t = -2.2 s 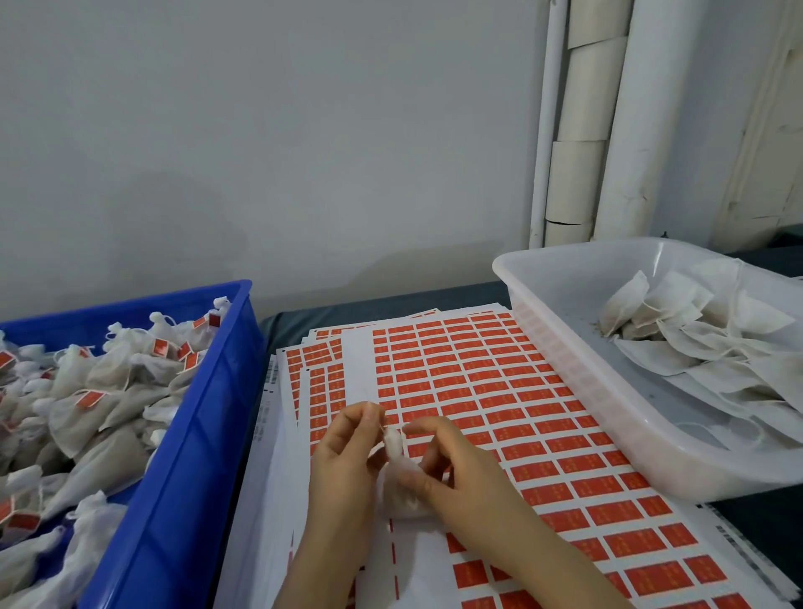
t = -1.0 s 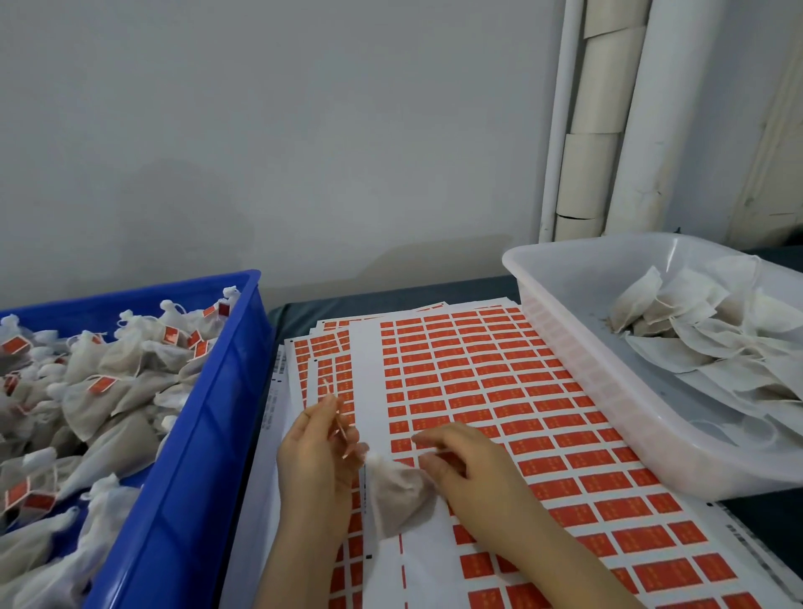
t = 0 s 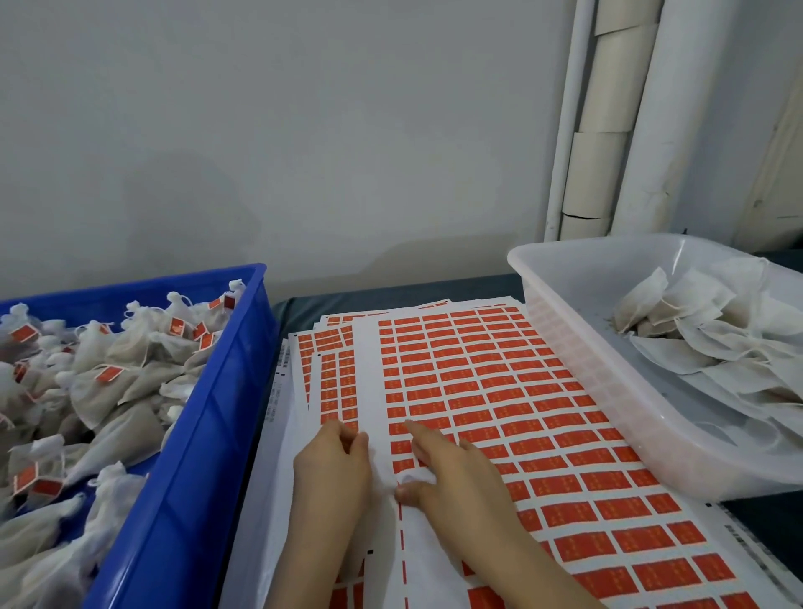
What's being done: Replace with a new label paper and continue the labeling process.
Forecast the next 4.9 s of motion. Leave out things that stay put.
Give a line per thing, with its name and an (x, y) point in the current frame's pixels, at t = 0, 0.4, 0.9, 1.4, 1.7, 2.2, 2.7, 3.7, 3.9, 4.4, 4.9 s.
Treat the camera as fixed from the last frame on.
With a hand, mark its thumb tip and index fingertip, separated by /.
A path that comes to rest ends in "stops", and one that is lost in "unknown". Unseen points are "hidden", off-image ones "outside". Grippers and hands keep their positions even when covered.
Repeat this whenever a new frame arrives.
white drawstring tea bag: (366, 521) (363, 537) (372, 540) (377, 537) (378, 539) (373, 541) (360, 532) (366, 544) (362, 551) (400, 527) (406, 530)
sheet of red labels: (512, 427) (523, 425) stops
small red label sticker: (408, 465) (408, 465) (408, 465) (428, 433) (432, 433) (437, 431) (479, 395) (462, 373) (456, 386) (449, 388) (459, 380)
left hand: (361, 427)/(356, 427) (393, 429)/(367, 431) (411, 444)/(405, 436) (408, 429)/(410, 423) (416, 435)/(414, 425) (414, 435)/(403, 426) (347, 395)/(365, 393) (430, 429)/(436, 430) (432, 437)/(443, 443) (406, 425)/(417, 427) (416, 400)/(441, 400)
right hand: (388, 475)/(404, 408) (404, 454)/(422, 401) (436, 416)/(436, 402) (412, 434)/(407, 417) (423, 429)/(416, 430) (444, 416)/(444, 433) (490, 386)/(480, 385) (448, 392)/(440, 400) (456, 395)/(449, 380) (458, 391)/(449, 371) (465, 392)/(468, 350)

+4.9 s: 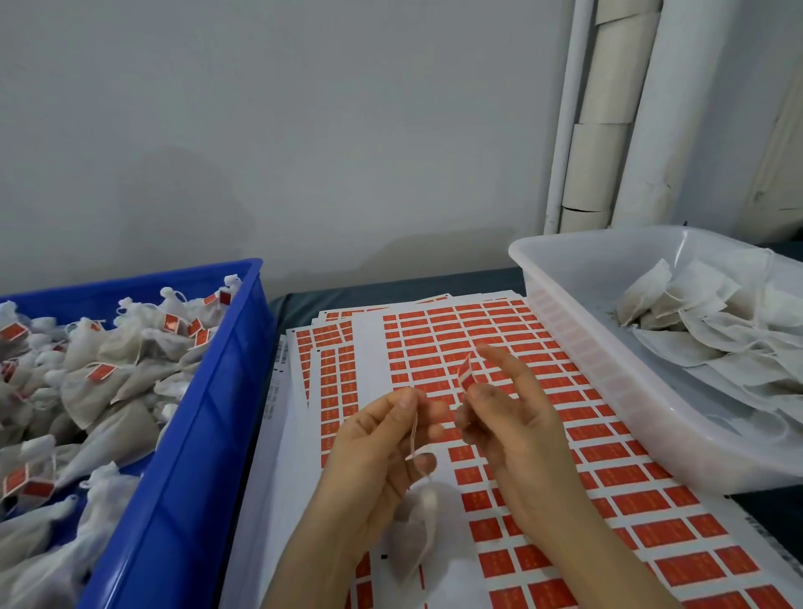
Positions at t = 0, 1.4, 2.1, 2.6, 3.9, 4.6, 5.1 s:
white drawstring tea bag: (413, 530) (413, 537) (414, 540) (415, 539) (419, 535) (420, 526) (429, 512)
small red label sticker: (467, 374) (437, 410) (438, 405) (441, 410) (440, 413) (441, 408) (445, 404)
left hand: (421, 396)/(446, 396) (433, 406)/(453, 399) (434, 408)/(456, 405) (433, 402)/(456, 414) (445, 410)/(457, 409) (440, 413)/(434, 401) (456, 423)/(446, 381)
right hand: (472, 387)/(474, 344) (437, 406)/(434, 394) (436, 404)/(443, 383) (444, 405)/(452, 375) (453, 394)/(452, 397) (450, 392)/(450, 397) (457, 388)/(454, 392)

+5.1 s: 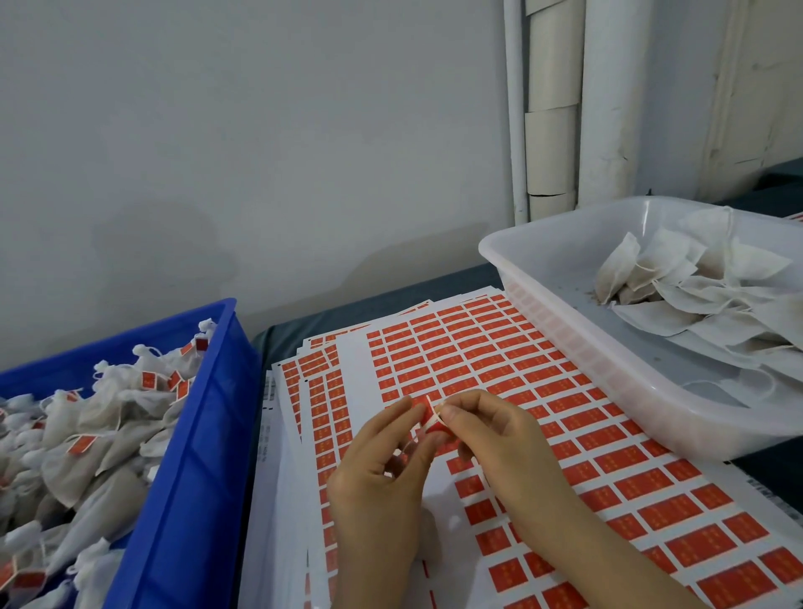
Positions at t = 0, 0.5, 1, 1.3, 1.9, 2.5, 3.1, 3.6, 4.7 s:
small red label sticker: (432, 418) (428, 421) (428, 411) (428, 417) (429, 416) (425, 422) (421, 417) (418, 430) (414, 443)
left hand: (442, 437)/(427, 396) (421, 427)/(423, 409) (419, 418)/(425, 410) (418, 418)/(424, 404) (417, 420)/(420, 402) (413, 422)/(420, 403) (408, 415)/(412, 398) (411, 424)/(415, 425) (390, 426)/(402, 428)
right hand: (439, 400)/(437, 405) (419, 421)/(420, 391) (423, 421)/(447, 379) (428, 416)/(455, 375) (431, 414)/(455, 374) (425, 415)/(444, 389) (425, 417)/(429, 417) (418, 425)/(422, 426) (390, 448)/(404, 442)

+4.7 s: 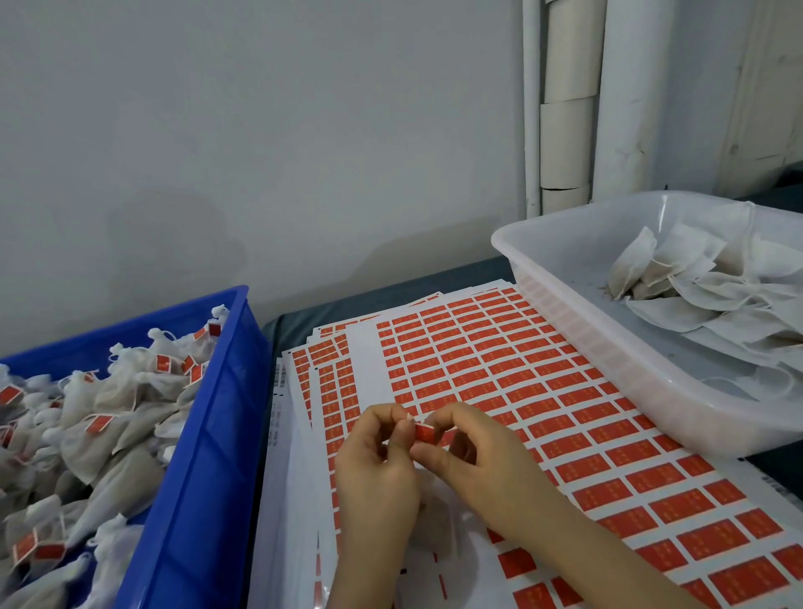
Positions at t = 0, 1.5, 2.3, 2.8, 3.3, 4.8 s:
white drawstring tea bag: hidden hidden hidden hidden (569, 251) (424, 450)
left hand: (401, 415)/(413, 416) (418, 435)/(369, 412) (396, 437)/(373, 409) (395, 435)/(370, 410) (420, 409)/(394, 381) (415, 400)/(417, 403)

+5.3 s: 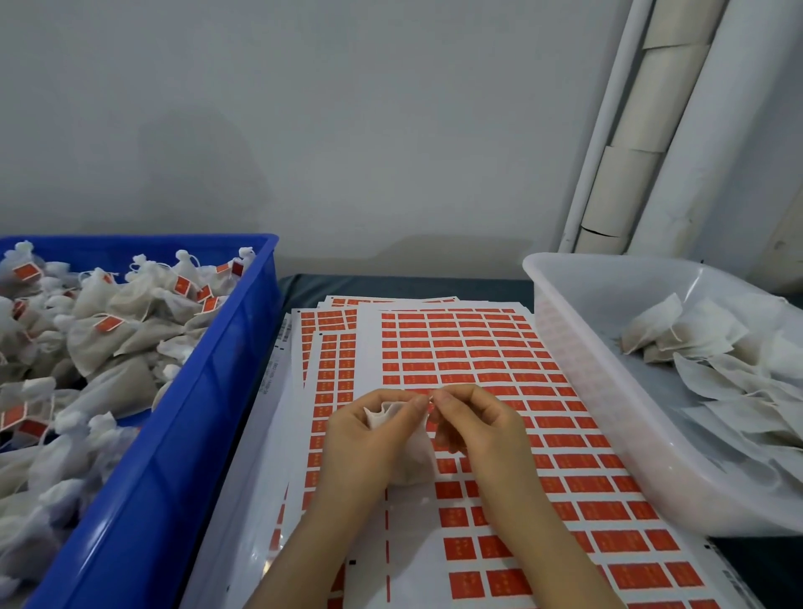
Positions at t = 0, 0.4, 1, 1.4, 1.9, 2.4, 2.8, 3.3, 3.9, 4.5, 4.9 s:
white drawstring tea bag: (412, 446) (412, 448) (411, 448) (399, 433) (407, 432) (416, 409) (422, 416) (401, 388) (396, 412) (412, 441) (402, 422)
left hand: (421, 393)/(417, 400) (426, 399)/(419, 406) (439, 410)/(432, 408) (433, 418)/(421, 381) (433, 419)/(422, 389) (429, 426)/(420, 395) (408, 399)/(425, 423) (382, 373)/(400, 365) (403, 403)/(404, 400) (387, 391)/(373, 381) (377, 392)/(384, 402)
right hand: (435, 390)/(428, 395) (447, 394)/(432, 405) (486, 386)/(495, 386) (440, 392)/(436, 383) (432, 407)/(431, 416) (455, 393)/(462, 407) (423, 404)/(426, 416) (403, 418)/(407, 424) (420, 414)/(417, 423) (412, 425)/(409, 439) (410, 421)/(404, 427)

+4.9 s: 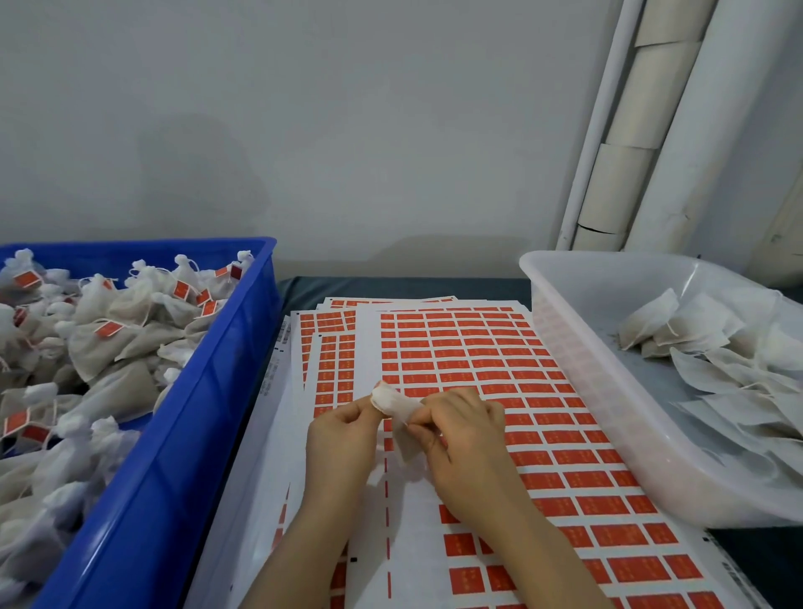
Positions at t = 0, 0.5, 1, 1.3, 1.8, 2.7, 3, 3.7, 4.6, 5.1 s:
white drawstring tea bag: (401, 421) (401, 416) (405, 428) (429, 451) (425, 446) (409, 475) (417, 477) (435, 493) (449, 561) (410, 513)
left hand: (376, 391)/(383, 402) (393, 385)/(398, 374) (399, 386)/(410, 396) (424, 409)/(435, 422) (417, 396)/(433, 399) (414, 392)/(429, 399) (415, 388)/(443, 405) (479, 457)/(455, 399) (439, 435)/(470, 462) (374, 401)/(378, 403)
right hand: (409, 419)/(403, 426) (404, 420)/(400, 420) (428, 405)/(421, 398) (434, 393)/(433, 400) (420, 402)/(406, 391) (423, 400)/(414, 389) (445, 394)/(429, 401) (495, 399)/(494, 392) (420, 416)/(413, 430) (389, 441)/(429, 373)

